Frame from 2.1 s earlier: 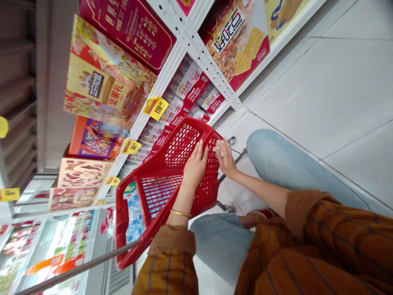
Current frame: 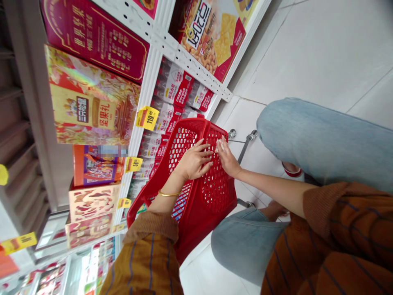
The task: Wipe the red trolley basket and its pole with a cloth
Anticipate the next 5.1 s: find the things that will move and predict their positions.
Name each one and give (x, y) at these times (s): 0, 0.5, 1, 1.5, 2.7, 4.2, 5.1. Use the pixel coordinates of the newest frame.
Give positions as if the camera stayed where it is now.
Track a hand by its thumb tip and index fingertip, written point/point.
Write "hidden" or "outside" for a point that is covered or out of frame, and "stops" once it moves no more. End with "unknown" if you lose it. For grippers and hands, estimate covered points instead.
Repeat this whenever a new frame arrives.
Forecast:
small white cloth: (219, 147) (216, 164) (215, 152) (216, 165) (224, 139) (216, 169) (212, 168)
left hand: (212, 164)/(214, 163) (210, 173)/(211, 165) (209, 170)/(215, 164) (208, 169)/(213, 162) (215, 167)/(220, 157) (209, 176)/(214, 166) (206, 181)/(209, 169)
right hand: (221, 153)/(218, 141) (220, 171)/(214, 161) (217, 161)/(213, 149) (219, 170)/(214, 159) (223, 140)/(223, 128) (219, 176)/(214, 164) (214, 174)/(210, 161)

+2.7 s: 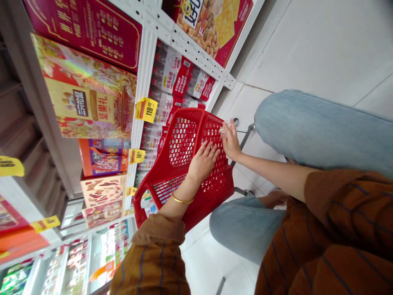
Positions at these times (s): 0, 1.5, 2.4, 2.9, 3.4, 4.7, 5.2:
red shopping trolley: (187, 168) (185, 170) (182, 173) stops
small white cloth: (224, 132) (216, 162) (211, 162) (213, 165) (207, 165) (206, 180) (211, 179)
left hand: (214, 161)/(220, 150) (208, 169)/(213, 159) (205, 174)/(208, 162) (202, 179)/(206, 166) (200, 183)/(205, 171) (198, 191)/(203, 177) (201, 191)/(205, 177)
right hand: (223, 133)/(223, 120) (219, 168)/(213, 157) (213, 167)/(209, 155) (216, 170)/(210, 158) (210, 171)/(204, 160) (211, 186)/(203, 177) (216, 184)/(208, 174)

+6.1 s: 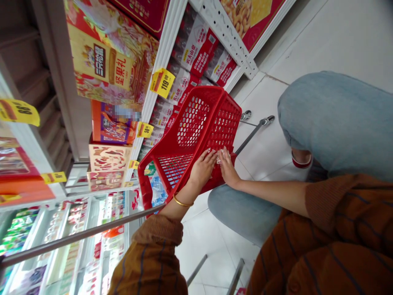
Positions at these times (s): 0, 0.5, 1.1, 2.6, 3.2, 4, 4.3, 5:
red shopping trolley: (192, 149) (191, 150) (192, 149) (192, 149) (192, 147) (192, 143) stops
small white cloth: (220, 157) (218, 172) (227, 155) (216, 174) (218, 171) (203, 164) (204, 163) (197, 166)
left hand: (212, 172)/(219, 159) (213, 169)/(220, 159) (215, 172)/(221, 163) (209, 175)/(215, 166) (207, 173)/(213, 165) (195, 173)/(200, 159) (194, 172)/(194, 157) (189, 174)/(185, 161)
right hand: (222, 164)/(220, 151) (220, 178)/(216, 167) (228, 160)/(228, 147) (217, 178)/(215, 166) (217, 167)/(223, 159) (207, 170)/(197, 159) (207, 171)/(198, 172) (205, 176)/(197, 179)

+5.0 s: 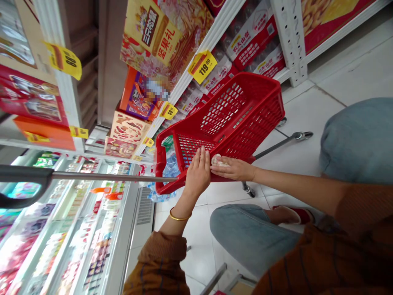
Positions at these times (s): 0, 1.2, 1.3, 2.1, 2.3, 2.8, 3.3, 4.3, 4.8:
red shopping trolley: (220, 134) (218, 138) (218, 140) (212, 144) (212, 144) (210, 141) (207, 141) (211, 140) (213, 138)
small white cloth: (218, 161) (212, 155) (215, 153) (202, 168) (205, 167) (215, 159) (211, 163) (220, 148) (223, 151)
left hand: (208, 166)/(208, 152) (203, 171)/(200, 157) (203, 172)/(201, 156) (199, 176)/(194, 163) (200, 175)/(195, 163) (201, 175)/(196, 161) (207, 168)/(202, 157) (208, 165)/(201, 154) (216, 158)/(215, 151)
right hand: (223, 174)/(214, 174) (219, 164)/(206, 164) (223, 162)/(209, 161) (204, 168)/(192, 165) (207, 165)/(196, 163) (218, 157)/(206, 156) (213, 162)/(201, 159) (225, 147)/(208, 144) (225, 148)/(217, 149)

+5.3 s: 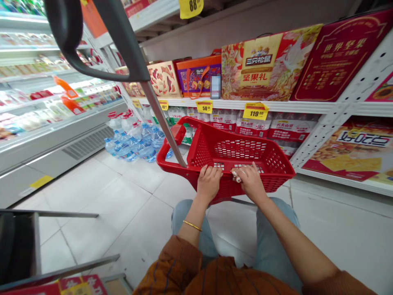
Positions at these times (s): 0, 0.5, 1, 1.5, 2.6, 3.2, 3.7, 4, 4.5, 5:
red shopping trolley: (227, 162) (226, 162) (225, 162) (223, 164) (218, 163) (217, 164) (216, 164) stops
small white cloth: (236, 176) (224, 176) (233, 177) (239, 177) (230, 178) (238, 179) (222, 179) (225, 181) (236, 183) (217, 182)
left hand: (221, 174)/(222, 170) (218, 175)/(221, 171) (223, 177)/(222, 171) (222, 179)/(220, 170) (227, 179)/(226, 173) (225, 179)/(225, 175) (220, 180)/(220, 178) (220, 180)/(220, 179) (219, 181)/(219, 180) (213, 177)/(213, 178)
right hand: (239, 176)/(232, 170) (227, 176)/(220, 167) (235, 176)/(229, 170) (242, 178)/(235, 171) (233, 178)/(227, 170) (239, 180)/(235, 174) (223, 180)/(220, 173) (227, 181)/(223, 176) (237, 184)/(235, 181) (220, 180)/(217, 177)

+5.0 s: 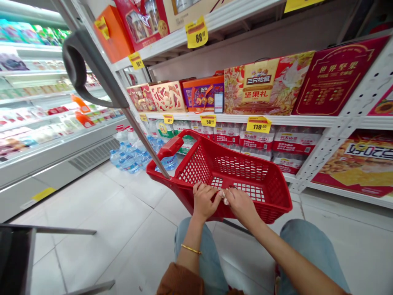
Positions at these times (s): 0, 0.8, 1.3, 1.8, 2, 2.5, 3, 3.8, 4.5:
red shopping trolley: (221, 177) (221, 177) (220, 176) (217, 176) (217, 177) (215, 178) stops
small white cloth: (224, 197) (234, 198) (230, 197) (241, 200) (238, 202) (230, 196) (233, 202) (232, 201) (244, 204)
left hand: (220, 192)/(220, 193) (225, 193)/(224, 193) (224, 191)/(223, 192) (219, 190)/(219, 191) (216, 190)/(216, 192) (231, 202)/(229, 188) (231, 200)/(228, 185) (231, 199)/(230, 195) (232, 198)/(229, 196)
right hand: (227, 196)/(224, 192) (238, 198)/(231, 192) (234, 195)/(228, 191) (244, 199)/(239, 195) (241, 202)/(236, 197) (231, 202)/(226, 193) (238, 202)/(232, 196) (235, 200)/(231, 195) (246, 205)/(241, 197)

